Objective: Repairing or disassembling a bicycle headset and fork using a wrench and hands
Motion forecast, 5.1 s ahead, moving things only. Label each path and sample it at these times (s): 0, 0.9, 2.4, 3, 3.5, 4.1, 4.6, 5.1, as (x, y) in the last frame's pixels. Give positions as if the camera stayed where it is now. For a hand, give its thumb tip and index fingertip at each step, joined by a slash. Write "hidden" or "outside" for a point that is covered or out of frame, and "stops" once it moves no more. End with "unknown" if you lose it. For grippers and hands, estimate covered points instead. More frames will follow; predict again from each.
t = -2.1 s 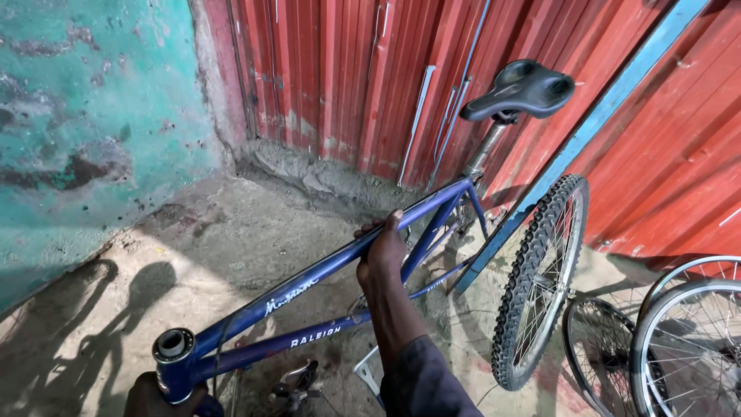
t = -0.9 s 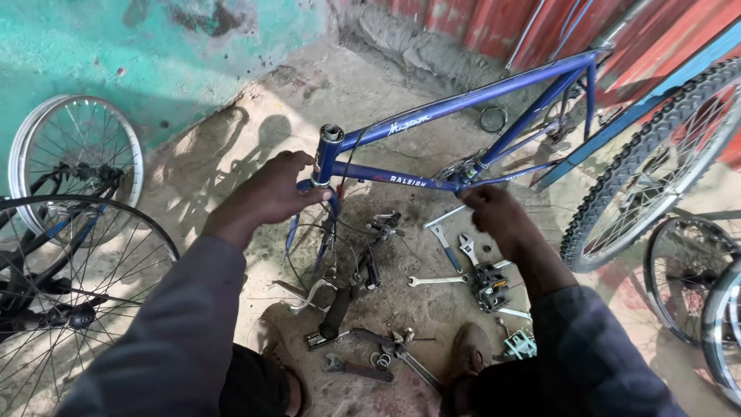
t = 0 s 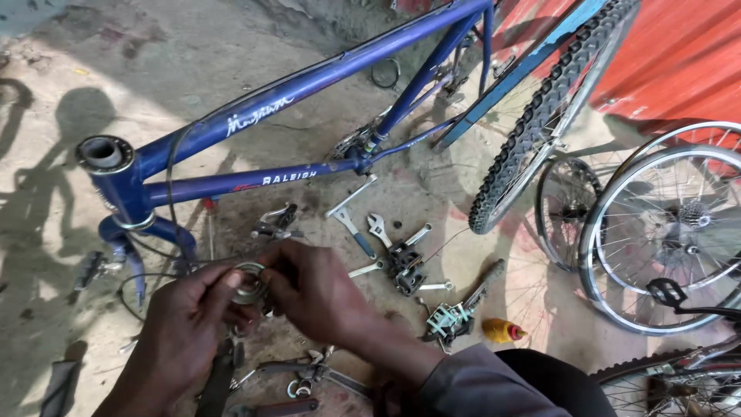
metal headset ring: (247, 281) (268, 292) hidden hidden hidden hidden hidden (290, 290)
black brake cable: hidden hidden (198, 297) (173, 331) (172, 356) (165, 353) (212, 313) (211, 253)
left hand: (238, 275)/(260, 271) (195, 296)/(227, 291) (164, 369)/(168, 350) (47, 332)/(75, 310) (178, 387)/(149, 407) (174, 356)/(164, 389) (189, 300)/(188, 337) (264, 395)/(272, 393)
right hand: (268, 275)/(259, 276) (213, 298)/(208, 296) (228, 330)/(242, 323) (176, 341)/(188, 337) (160, 394)/(177, 395) (158, 379)/(167, 345) (257, 323)/(229, 357) (270, 232)/(259, 244)

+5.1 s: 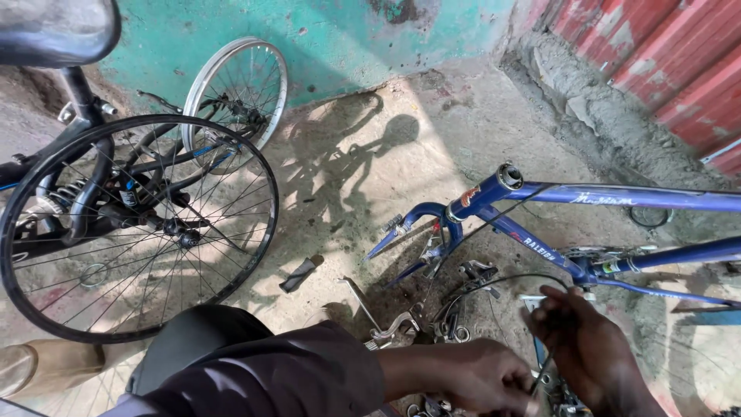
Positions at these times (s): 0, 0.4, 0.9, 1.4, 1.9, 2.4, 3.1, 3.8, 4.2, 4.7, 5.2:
black brake cable: (527, 276) (514, 292) (503, 256) (508, 251) (527, 257) (531, 301) (517, 320) (551, 265) (535, 249) (541, 256) (534, 257)
left hand: (534, 398)/(521, 402) (518, 270)/(511, 274) (505, 267)/(500, 268) (496, 254)/(493, 259) (509, 286)/(509, 292) (505, 336)/(493, 328) (509, 336)/(490, 337) (525, 286)/(514, 289) (506, 270)/(506, 277) (525, 284)/(515, 288) (525, 285)/(521, 295)
right hand: (568, 290)/(543, 291) (606, 274)/(525, 280) (492, 320)/(466, 318) (511, 323)/(486, 335) (509, 321)/(503, 311) (577, 297)/(558, 298) (534, 323)/(528, 327) (526, 307)/(530, 307) (571, 290)/(538, 294) (580, 294)/(594, 301) (538, 300)/(531, 302)

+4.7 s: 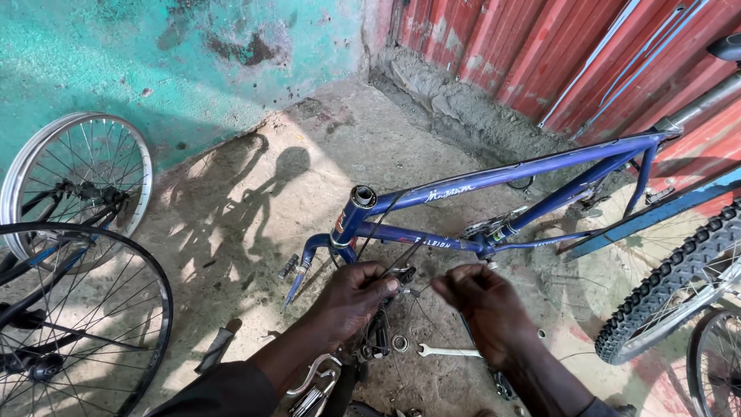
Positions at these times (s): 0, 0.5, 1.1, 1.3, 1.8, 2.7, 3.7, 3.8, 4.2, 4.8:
black brake cable: (405, 255) (400, 257) (400, 253) (388, 246) (398, 242) (403, 230) (405, 236) (405, 231) (401, 226) (399, 243)
left hand: (399, 285)/(391, 292) (400, 286)/(399, 296) (395, 281)/(396, 293) (381, 275)/(376, 287) (387, 274)/(377, 290) (370, 257)/(372, 269) (355, 255)/(354, 269) (355, 254)/(361, 261) (367, 252)/(379, 257) (381, 259)/(387, 280)
right hand: (446, 277)/(456, 280) (414, 295)/(410, 299) (417, 294)/(424, 290) (418, 294)/(427, 320) (390, 321)/(388, 322) (422, 303)/(409, 302) (432, 330)/(434, 334) (451, 343)/(464, 356) (493, 333)/(511, 356) (414, 319)/(418, 326)

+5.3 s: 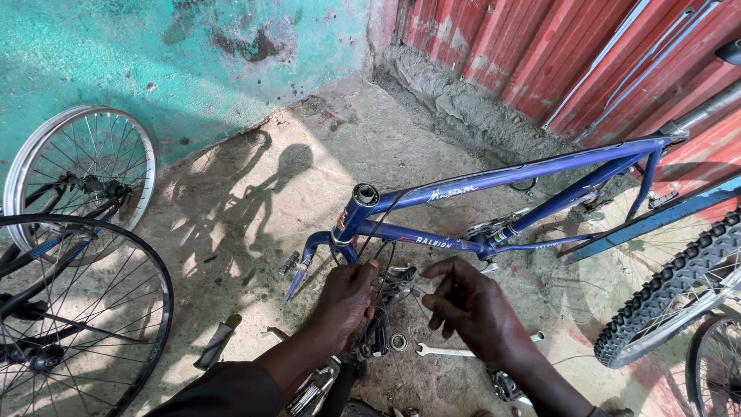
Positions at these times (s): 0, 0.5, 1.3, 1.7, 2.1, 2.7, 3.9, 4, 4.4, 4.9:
black brake cable: (390, 246) (390, 266) (418, 252) (423, 259) (453, 259) (430, 332) (425, 287) (429, 284) (429, 276) (431, 272)
left hand: (376, 263)/(379, 285) (372, 235)/(364, 270) (276, 170)/(299, 202) (296, 195)/(300, 224) (327, 249)/(350, 249) outside (425, 362)/(458, 338) (432, 365)/(452, 335) (444, 374)/(439, 381) (430, 359)/(425, 368)
right hand: (422, 302)/(423, 284) (412, 327)/(419, 339) (462, 303)/(457, 325) (476, 324)/(474, 342) (490, 275)/(474, 300) (487, 352)/(477, 359) (465, 367)/(441, 375) (463, 351)/(449, 359) (459, 327)/(452, 339) (456, 326)/(446, 338)

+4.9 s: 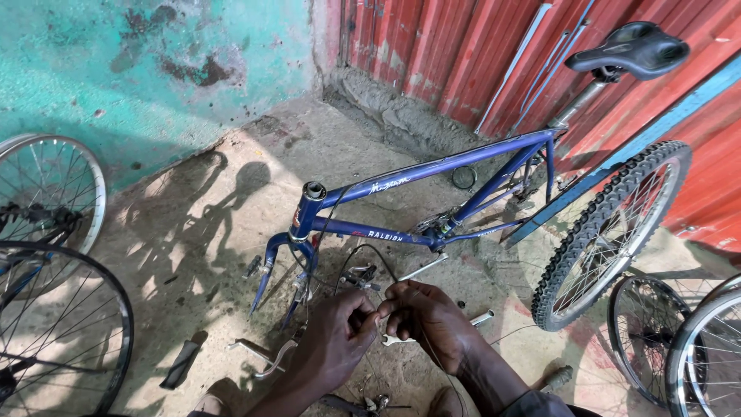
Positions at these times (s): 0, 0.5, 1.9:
black brake cable: (370, 247) (406, 242) (370, 271)
left hand: (376, 319)/(372, 326) (344, 296)/(335, 298) (332, 204)/(332, 184)
right hand: (394, 287)/(387, 299) (462, 247)/(464, 241) (398, 261)/(403, 260)

